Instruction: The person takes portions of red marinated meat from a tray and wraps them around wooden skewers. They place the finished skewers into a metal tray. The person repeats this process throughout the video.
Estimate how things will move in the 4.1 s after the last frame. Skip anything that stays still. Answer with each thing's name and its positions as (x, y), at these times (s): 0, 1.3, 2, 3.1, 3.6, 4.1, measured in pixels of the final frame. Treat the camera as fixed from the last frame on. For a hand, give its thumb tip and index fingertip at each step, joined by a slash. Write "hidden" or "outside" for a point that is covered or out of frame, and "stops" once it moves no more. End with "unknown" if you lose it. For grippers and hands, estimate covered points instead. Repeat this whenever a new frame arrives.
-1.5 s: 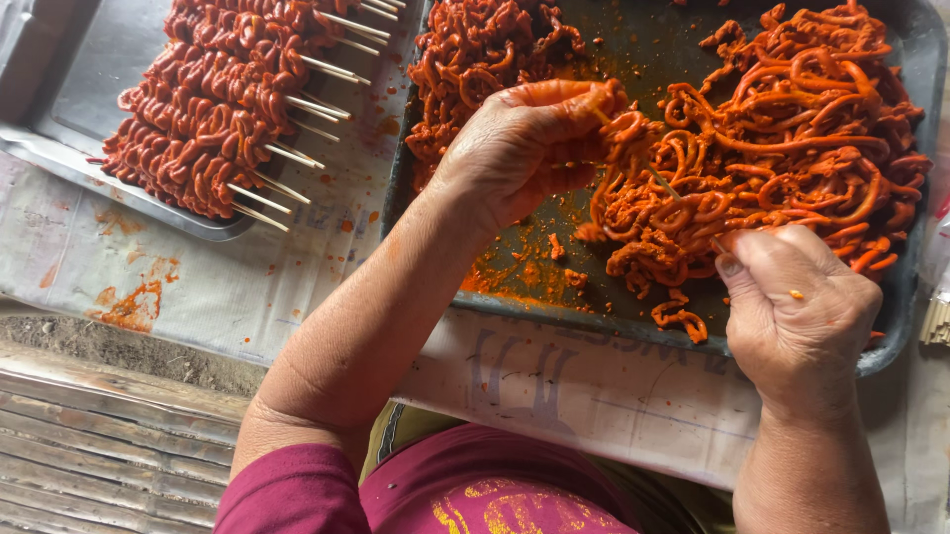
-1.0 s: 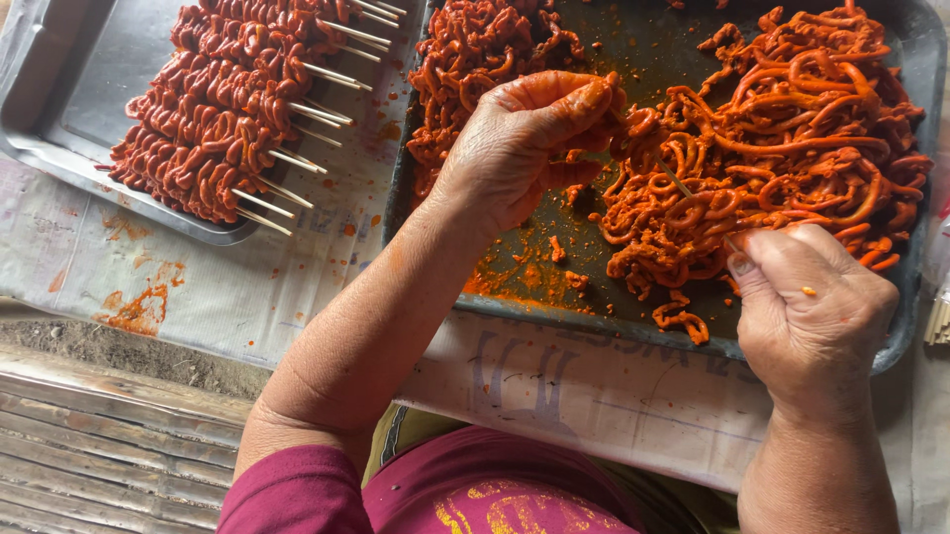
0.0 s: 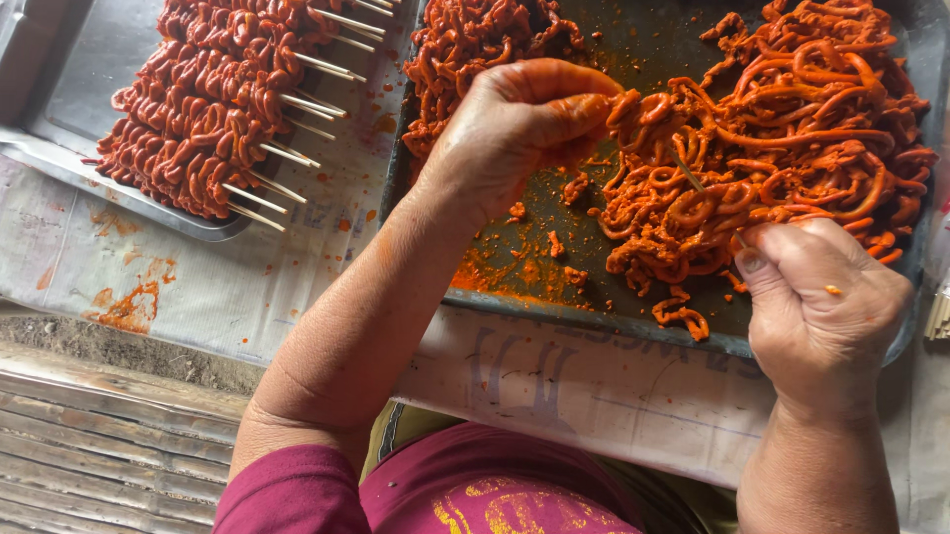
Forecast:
left hand: (603, 104)/(616, 96) (617, 96)/(638, 96) (610, 114)/(630, 108) (626, 117)/(633, 108) (604, 102)/(620, 96) (591, 91)/(601, 76)

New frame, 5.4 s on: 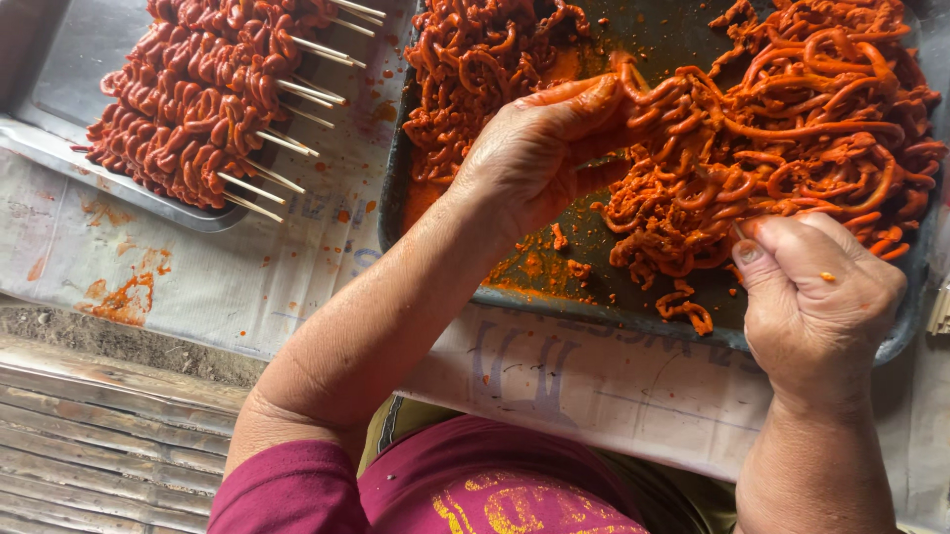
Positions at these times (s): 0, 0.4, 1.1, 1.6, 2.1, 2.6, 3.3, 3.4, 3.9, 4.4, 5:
wooden skewer threaded with red meat: (689, 148) (686, 158) (690, 164) (685, 162) (680, 166) (678, 178) (688, 170) (683, 170) (680, 177) (689, 174) (664, 175)
left hand: (609, 89)/(626, 86) (603, 77)/(621, 70) (616, 92)/(628, 94) (625, 112)/(657, 57) (619, 134)/(647, 113) (620, 123)/(621, 125) (620, 101)/(645, 96) (614, 104)/(643, 99) (630, 123)/(652, 116) (641, 153)/(667, 132) (669, 197)/(680, 156)
right hand: (746, 236)/(757, 236) (746, 242)/(758, 238) (745, 244)/(758, 247) (746, 264)/(749, 258) (737, 256)/(752, 254) (725, 254)/(742, 255) (729, 247)/(740, 249) (723, 251)/(732, 256) (711, 261)/(722, 257) (719, 255)/(731, 261) (711, 263)/(715, 256)

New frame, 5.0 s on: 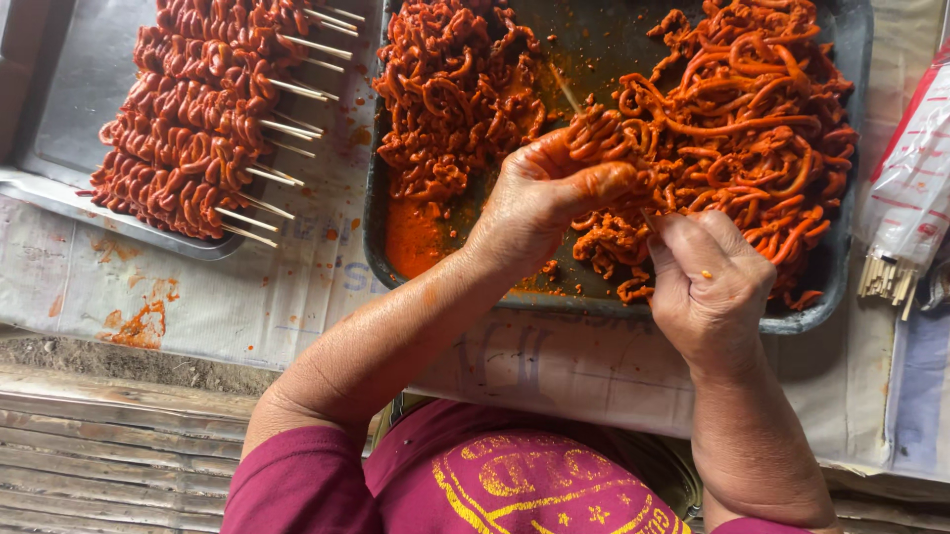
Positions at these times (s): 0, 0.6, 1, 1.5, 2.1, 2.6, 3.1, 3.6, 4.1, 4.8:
wooden skewer threaded with red meat: (609, 151) (608, 151) (609, 157) (606, 164) (620, 161) (624, 158) (621, 156) (616, 164) (628, 157) (610, 164)
left hand: (614, 172)/(624, 130) (630, 204)/(647, 156) (591, 149)/(626, 142) (588, 142)/(611, 135) (590, 159)/(602, 144) (576, 153)/(584, 126) (585, 178)/(601, 156) (560, 167)/(584, 155) (598, 169)/(581, 91) (638, 206)/(644, 186)

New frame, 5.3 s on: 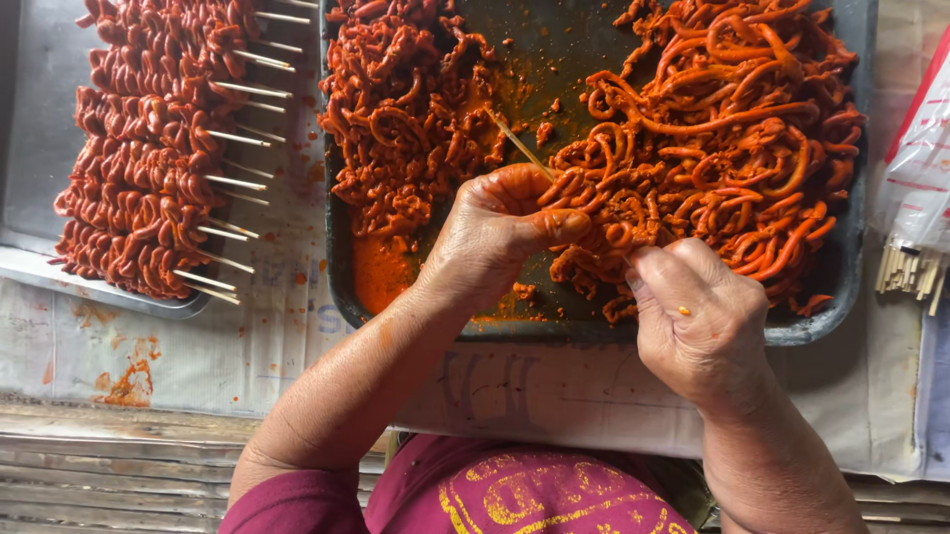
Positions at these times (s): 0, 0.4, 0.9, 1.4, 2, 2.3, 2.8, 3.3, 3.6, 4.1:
wooden skewer threaded with red meat: (576, 197) (587, 182) (670, 156) (749, 106) (815, 103) (809, 100) (782, 107) (765, 110) (758, 108) (742, 120)
left hand: (579, 222)/(578, 198) (567, 217)/(578, 179) (549, 193)/(588, 167) (499, 137)/(509, 113) (514, 218)/(530, 207) (514, 178)/(517, 176) (534, 185)/(536, 171) (520, 168)/(522, 148) (431, 144)/(468, 109) (526, 168)/(524, 164)
right hand: (637, 269)/(635, 259) (660, 251)/(658, 243) (726, 265)/(703, 245) (773, 253)/(748, 241) (791, 202)/(780, 213) (794, 200)/(792, 208) (771, 194)/(773, 197) (776, 192)/(770, 201) (767, 201)/(765, 208) (757, 200)/(761, 212)

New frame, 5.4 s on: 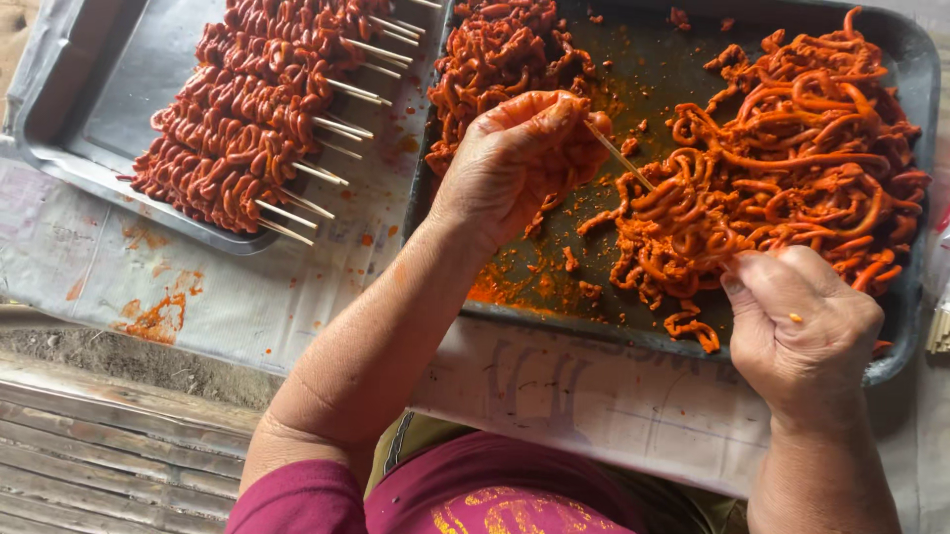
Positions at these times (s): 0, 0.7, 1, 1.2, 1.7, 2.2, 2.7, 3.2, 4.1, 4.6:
wooden skewer threaded with red meat: (668, 205) (662, 197) (675, 182) (658, 190) (655, 194) (662, 200) (660, 198) (651, 203) (650, 206) (641, 210)
strand of red marinated meat: (576, 148) (594, 151) (616, 141) (602, 138) (584, 145) (583, 152) (582, 144) (580, 147) (581, 149) (588, 159)
left hand: (558, 102)/(577, 101) (595, 126)/(607, 129) (596, 114)/(606, 150) (569, 113)/(592, 106) (562, 109)/(573, 95) (574, 121)/(583, 96) (554, 120)/(574, 108) (570, 131)/(573, 103) (570, 123)/(564, 96) (584, 140)/(583, 122)
right hand: (726, 268)/(737, 265) (717, 263)/(728, 267) (724, 255)/(728, 250) (709, 257)/(717, 256) (714, 260)/(721, 257) (717, 265)/(729, 271) (721, 262)/(736, 267) (720, 265)/(730, 273) (709, 266)/(723, 274) (703, 266)/(714, 271)

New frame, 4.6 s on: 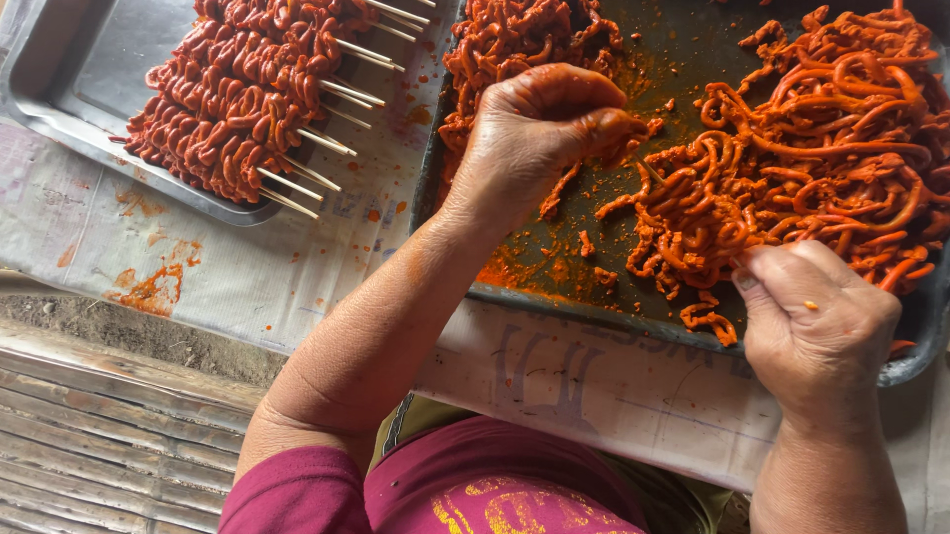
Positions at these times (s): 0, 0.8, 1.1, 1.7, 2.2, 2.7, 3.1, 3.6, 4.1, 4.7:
wooden skewer threaded with red meat: (677, 199) (685, 192) (686, 188) (685, 185) (679, 193) (830, 153) (839, 150) (834, 153) (841, 149) (857, 143)
strand of red marinated meat: (623, 139) (625, 123) (622, 118) (640, 120) (633, 127) hidden hidden hidden hidden hidden
left hand: (622, 118)/(621, 98) (587, 86)/(606, 75) (581, 77)/(597, 71) (609, 131)/(632, 124) (610, 131)/(618, 134) (600, 173)/(634, 163) (568, 82)/(575, 82) (627, 141)/(618, 145) (641, 62)/(654, 46) outside
right hand: (739, 262)/(751, 269) (744, 259)/(755, 263) (747, 263)/(755, 262) (739, 261)/(752, 265) (725, 265)/(738, 270) (837, 245)/(833, 244) (853, 245)/(856, 245) (842, 238)/(844, 239) (851, 241)/(854, 239) (862, 247)/(868, 246)

